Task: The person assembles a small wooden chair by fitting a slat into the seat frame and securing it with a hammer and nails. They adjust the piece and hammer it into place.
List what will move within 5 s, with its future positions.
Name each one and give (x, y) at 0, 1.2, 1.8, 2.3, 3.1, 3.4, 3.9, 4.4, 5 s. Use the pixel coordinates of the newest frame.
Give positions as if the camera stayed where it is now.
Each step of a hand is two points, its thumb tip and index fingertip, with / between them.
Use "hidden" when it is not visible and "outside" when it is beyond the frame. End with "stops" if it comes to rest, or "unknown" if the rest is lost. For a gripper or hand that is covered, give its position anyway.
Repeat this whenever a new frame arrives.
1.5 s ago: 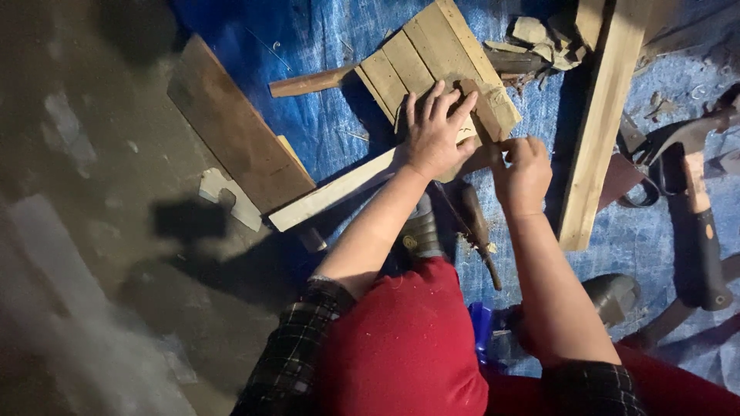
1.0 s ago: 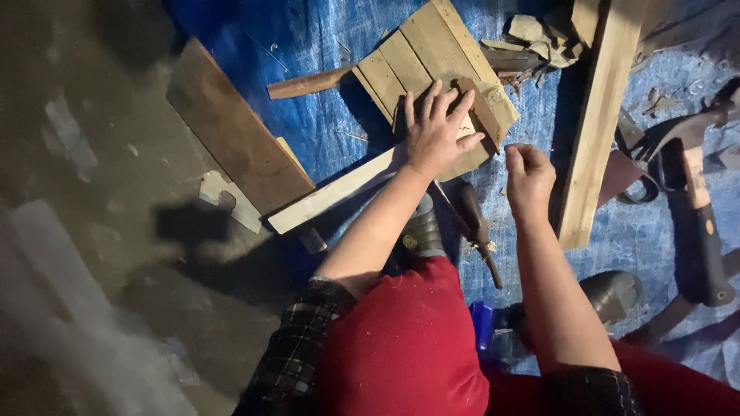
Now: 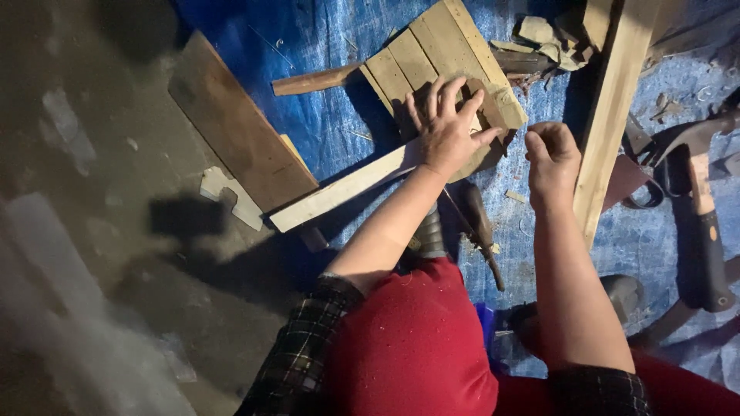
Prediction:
claw hammer with black grip: (703, 203) (703, 203) (703, 203) (703, 203) (643, 198) (545, 201) stops
left hand: (500, 130)/(481, 97) (474, 109)/(486, 102) (485, 113)/(485, 122) (486, 122)/(486, 120) (487, 121)/(478, 130) (486, 120)/(477, 119) (485, 126)/(477, 115) (486, 120)/(479, 118) (478, 124)/(471, 121)
right hand: (529, 135)/(534, 131) (502, 117)/(506, 125) (493, 123)/(500, 130) (503, 119)/(520, 118) (628, 199)/(639, 202) (530, 197)/(539, 198) (523, 202)/(534, 200) (523, 199)/(532, 199) (519, 198)/(529, 196)

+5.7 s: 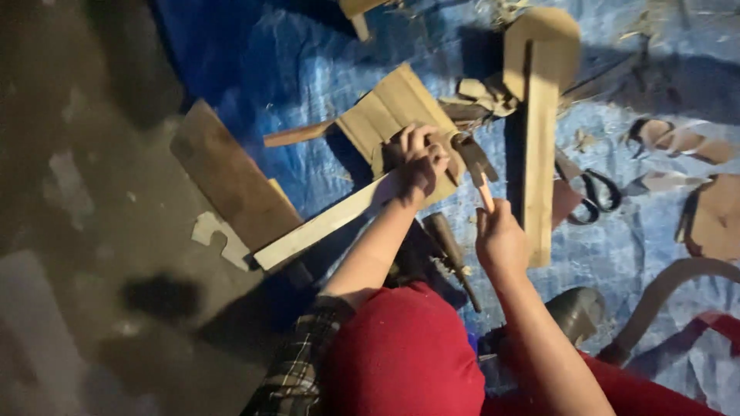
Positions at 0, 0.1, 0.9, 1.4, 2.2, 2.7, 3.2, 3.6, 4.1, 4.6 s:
claw hammer with black grip: (490, 208) (487, 211) (489, 214) (471, 210) (477, 206) (476, 205) (477, 203) (488, 197) (482, 198) (488, 196)
right hand: (481, 213)/(491, 213) (478, 214)/(489, 214) (486, 212)/(496, 203) (464, 209)/(471, 216) (463, 206)/(468, 209) (463, 207)/(468, 210) (463, 205)/(468, 209) (472, 197)/(476, 204) (467, 199)/(471, 203) (475, 194)/(476, 202)

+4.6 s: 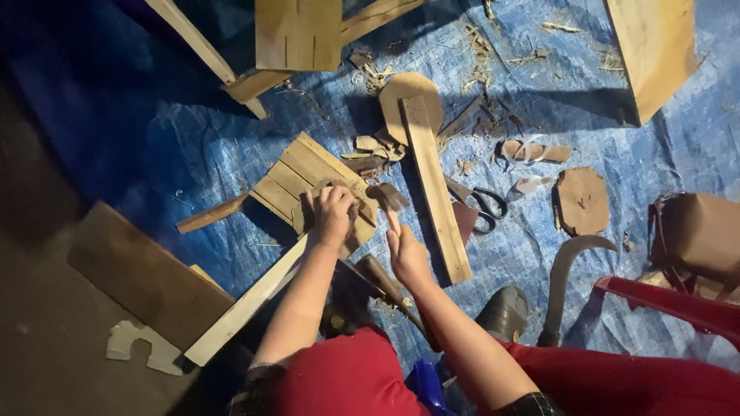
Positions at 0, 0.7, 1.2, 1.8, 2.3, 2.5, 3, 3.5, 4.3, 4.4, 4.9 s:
claw hammer with black grip: (397, 232) (398, 242) (398, 240) (394, 242) (400, 235) (395, 240) (397, 241) (400, 247) (404, 246) (403, 245) (400, 235)
left hand: (356, 203)/(351, 206) (358, 200)/(355, 203) (358, 199)/(351, 202) (362, 203)/(355, 201) (361, 201)/(355, 202) (360, 202)/(355, 203) (358, 200)/(353, 203) (360, 199)/(351, 204) (358, 205)/(355, 195) stops

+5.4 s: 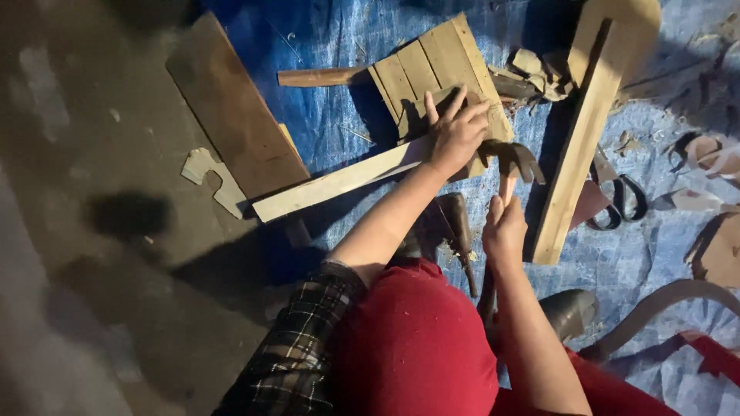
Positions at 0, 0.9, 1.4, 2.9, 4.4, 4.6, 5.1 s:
claw hammer with black grip: (504, 206) (514, 198) (517, 200) (506, 207) (524, 196) (519, 197) (505, 202)
left hand: (487, 125)/(485, 123) (486, 129)/(478, 132) (475, 140)/(480, 131) (482, 130)/(485, 107) (477, 116)/(485, 102) (474, 132)/(485, 104) (484, 140)/(483, 129)
right hand: (499, 200)/(498, 209) (500, 190)/(511, 195) (504, 195)/(513, 200) (500, 201)/(501, 209) (512, 191)/(522, 200) (508, 192)/(517, 201) (496, 194)/(498, 202)

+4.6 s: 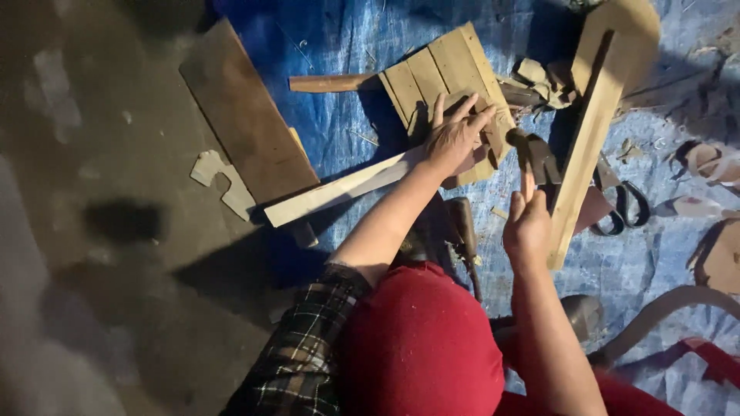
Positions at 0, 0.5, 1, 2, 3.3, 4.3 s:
claw hammer with black grip: (527, 199) (513, 204) (515, 205) (516, 209) (532, 193) (542, 187)
left hand: (483, 136)/(495, 108) (493, 143)/(493, 133) (478, 130)/(495, 107) (490, 146)/(495, 112) (496, 152)/(497, 110) (498, 155)/(492, 104)
right hand: (516, 194)/(524, 204) (504, 196)/(506, 204) (509, 199)/(513, 205) (509, 202)/(513, 210) (517, 188)/(527, 195) (525, 189)/(537, 183)

